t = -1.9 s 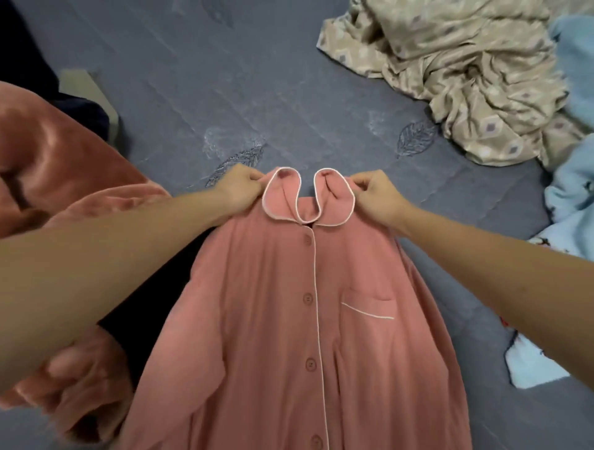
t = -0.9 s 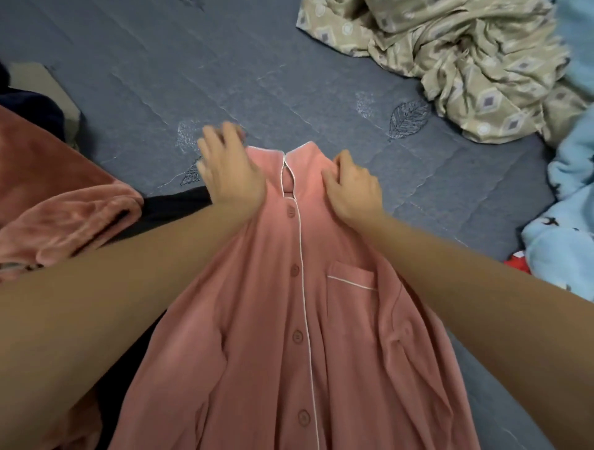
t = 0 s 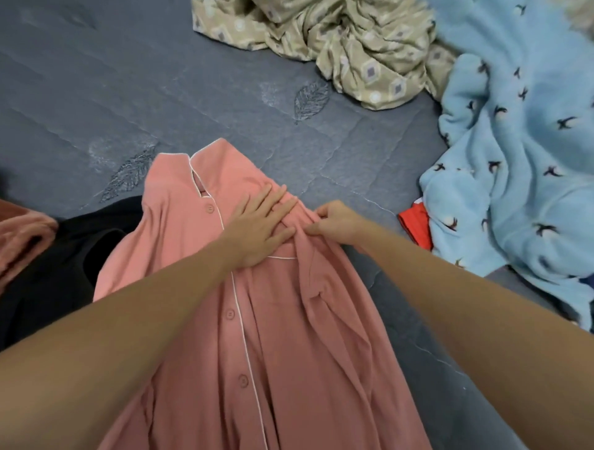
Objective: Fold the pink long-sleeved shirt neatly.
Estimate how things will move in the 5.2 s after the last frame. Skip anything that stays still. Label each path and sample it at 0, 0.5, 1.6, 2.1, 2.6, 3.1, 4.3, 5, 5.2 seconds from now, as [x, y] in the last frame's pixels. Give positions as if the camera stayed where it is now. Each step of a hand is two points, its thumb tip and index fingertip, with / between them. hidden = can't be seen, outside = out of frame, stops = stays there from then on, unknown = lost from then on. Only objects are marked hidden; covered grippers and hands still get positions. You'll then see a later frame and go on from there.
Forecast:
pink long-sleeved shirt: [246, 320] [253, 329] [285, 325] [278, 327] [318, 345] [274, 311] [217, 398] [194, 420] outside
left hand: [291, 226]/[294, 197] [320, 199]/[316, 202] [374, 229]/[347, 224] [370, 212]/[358, 218] [415, 264]/[408, 246] [406, 282]/[400, 242] [87, 409]/[65, 430] outside outside
right hand: [305, 230]/[312, 231] [371, 249]/[384, 259] [533, 323]/[570, 342] [554, 360]/[572, 364] [562, 370]/[560, 338] [525, 344]/[538, 308] [114, 337]/[99, 341] [41, 390]/[48, 369] outside

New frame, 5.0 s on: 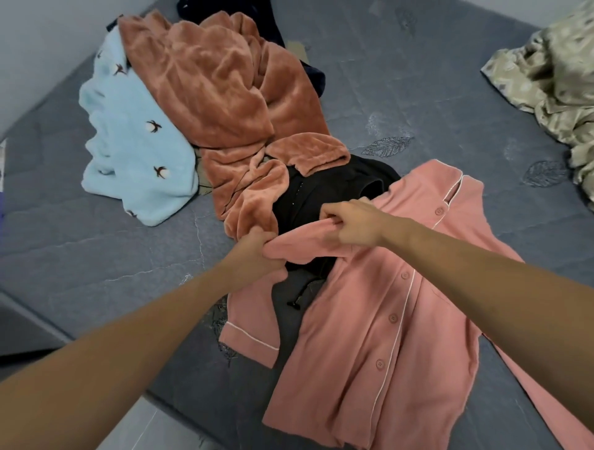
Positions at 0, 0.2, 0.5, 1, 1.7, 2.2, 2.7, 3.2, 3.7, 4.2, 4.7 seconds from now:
pink long-sleeved shirt: [399, 311] [394, 313] [390, 311] [386, 313] [387, 309] [373, 298] [352, 281] [363, 286] [380, 303] [399, 316] [415, 303]
left hand: [286, 265]/[282, 259] [272, 250]/[269, 246] [258, 246]/[252, 244] [273, 263]/[266, 263] [245, 200]/[236, 202] [179, 148]/[161, 152] [170, 130]/[147, 126] [167, 132]/[161, 133] [309, 203]/[316, 177] [411, 252]/[425, 225] [543, 369]/[547, 334]
right hand: [321, 236]/[329, 229] [276, 242]/[297, 236] [281, 238]/[298, 236] [296, 246]/[279, 248] [285, 181]/[295, 185] [281, 157]/[297, 163] [281, 152]/[287, 155] [313, 180]/[321, 155] [366, 200]/[380, 175] [457, 268]/[472, 242] [576, 391]/outside

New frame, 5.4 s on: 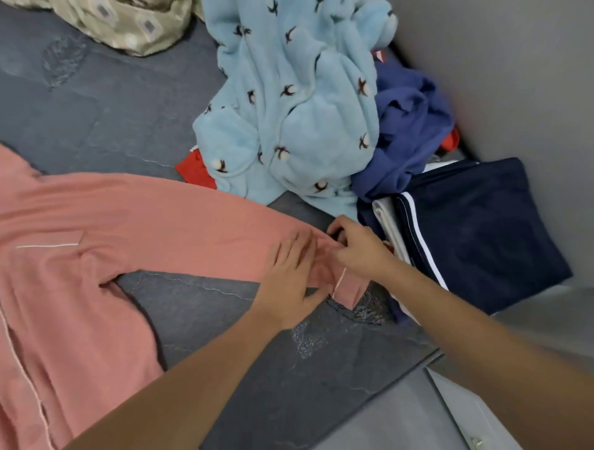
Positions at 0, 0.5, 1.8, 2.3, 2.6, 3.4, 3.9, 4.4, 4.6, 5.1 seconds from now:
pink long-sleeved shirt: [65, 311] [4, 341] outside outside outside outside outside outside outside outside
left hand: [330, 285]/[315, 240] [273, 265]/[255, 236] outside outside outside outside outside outside outside outside
right hand: [326, 247]/[328, 236] [274, 237]/[263, 228] outside outside outside outside outside outside outside outside

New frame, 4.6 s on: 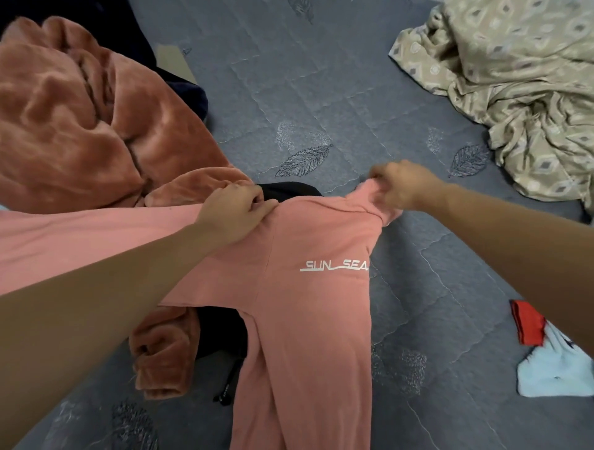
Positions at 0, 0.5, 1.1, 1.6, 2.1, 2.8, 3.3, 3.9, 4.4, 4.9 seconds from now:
pink long-sleeved shirt: [308, 334] [308, 333] [308, 331] [313, 346] [311, 358] [311, 416] [313, 444] [314, 442] [319, 448] [316, 435]
left hand: [273, 199]/[254, 210] [291, 197]/[269, 207] [287, 198]/[274, 207] [289, 244]/[285, 212] [284, 390]/[274, 356] outside outside outside outside outside
right hand: [374, 198]/[374, 183] [390, 172]/[391, 183] [346, 216]/[344, 192] [344, 260]/[349, 226] [338, 390]/[347, 354] outside outside outside outside outside

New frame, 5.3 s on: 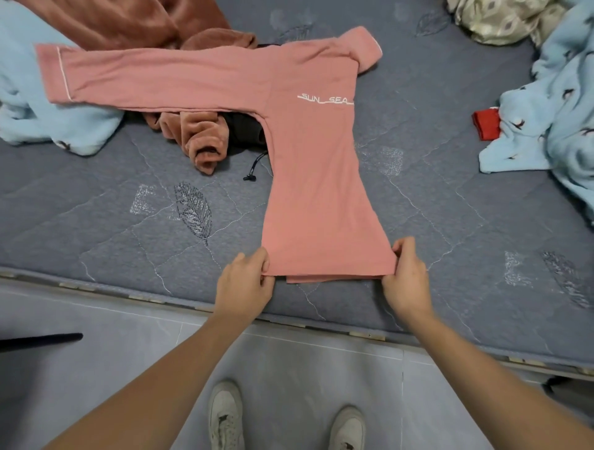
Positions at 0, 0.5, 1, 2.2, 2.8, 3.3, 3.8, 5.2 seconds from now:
pink long-sleeved shirt: [314, 162] [315, 164] [314, 172] [288, 121] [232, 75] [251, 73] [291, 107] [314, 149]
left hand: [264, 277]/[261, 271] [306, 258]/[294, 242] [268, 289]/[285, 290] [139, 92]/[128, 69] [83, 70]/[62, 55] [127, 64]/[127, 49] [184, 85]/[181, 72] [317, 95]/[317, 73]
right hand: [392, 270]/[393, 258] [396, 274]/[393, 255] [388, 285]/[383, 276] [174, 91]/[179, 57] [112, 66]/[123, 54] [151, 50]/[146, 52] [243, 58]/[253, 30] [341, 81]/[346, 83]

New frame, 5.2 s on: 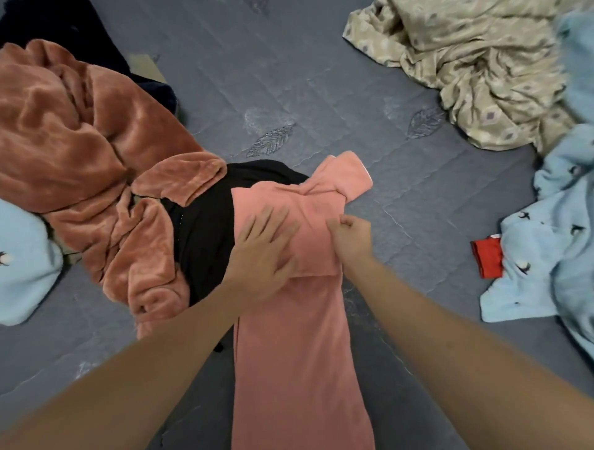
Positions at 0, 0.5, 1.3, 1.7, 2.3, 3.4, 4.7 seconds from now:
pink long-sleeved shirt: [292, 320] [293, 318] [294, 335] [301, 395] [301, 328] [311, 370] [308, 302]
left hand: [295, 254]/[295, 220] [288, 255]/[292, 228] outside outside [248, 351]/[250, 353] outside/[272, 445] [292, 319]/[282, 286]
right hand: [324, 221]/[330, 230] [310, 248]/[317, 219] [343, 444]/[356, 433] outside [361, 338]/[364, 342] [377, 433]/[381, 403] [327, 308]/[330, 276]

